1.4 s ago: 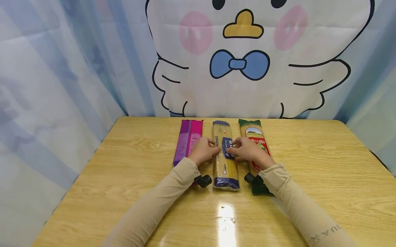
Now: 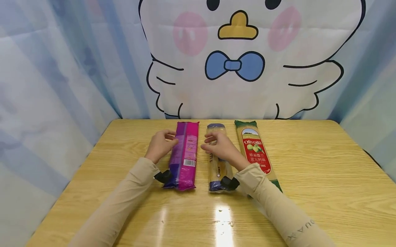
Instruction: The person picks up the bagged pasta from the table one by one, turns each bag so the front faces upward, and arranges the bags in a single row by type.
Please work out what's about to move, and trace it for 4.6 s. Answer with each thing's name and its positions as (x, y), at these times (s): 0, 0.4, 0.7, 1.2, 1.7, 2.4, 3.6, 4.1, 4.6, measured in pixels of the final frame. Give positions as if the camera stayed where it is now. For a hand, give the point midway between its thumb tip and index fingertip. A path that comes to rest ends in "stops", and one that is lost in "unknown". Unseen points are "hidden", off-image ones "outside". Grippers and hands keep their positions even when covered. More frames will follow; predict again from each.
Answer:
pink and purple spaghetti bag: (184, 154) (184, 154) (184, 154) (183, 155) (183, 155) (187, 149) (185, 145) (186, 143) (188, 142)
left hand: (179, 137) (178, 139) (176, 143) (178, 147) (178, 147) (181, 139) (184, 136) stops
right hand: (204, 141) (197, 148) (193, 150) (191, 157) (192, 154) (193, 146) (186, 143) (191, 138) (195, 136)

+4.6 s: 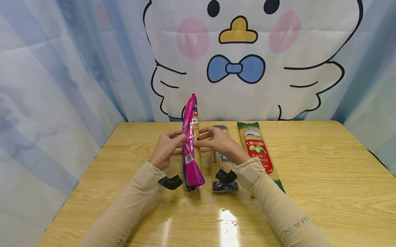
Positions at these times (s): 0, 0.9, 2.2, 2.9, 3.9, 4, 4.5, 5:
left hand: (188, 134) (188, 134) (189, 128) (184, 126) (184, 135) (183, 135) (180, 132) (181, 133)

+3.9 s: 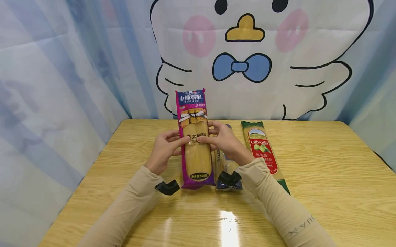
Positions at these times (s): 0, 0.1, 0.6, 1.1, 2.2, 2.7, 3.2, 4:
pink and purple spaghetti bag: (195, 139) (195, 139) (192, 136) (192, 138) (194, 146) (194, 155) (193, 158) (193, 160)
left hand: (189, 134) (188, 133) (185, 131) (186, 131) (187, 138) (188, 146) (188, 149) (185, 145)
right hand: (200, 131) (201, 131) (202, 132) (202, 135) (203, 140) (200, 151) (202, 152) (203, 149)

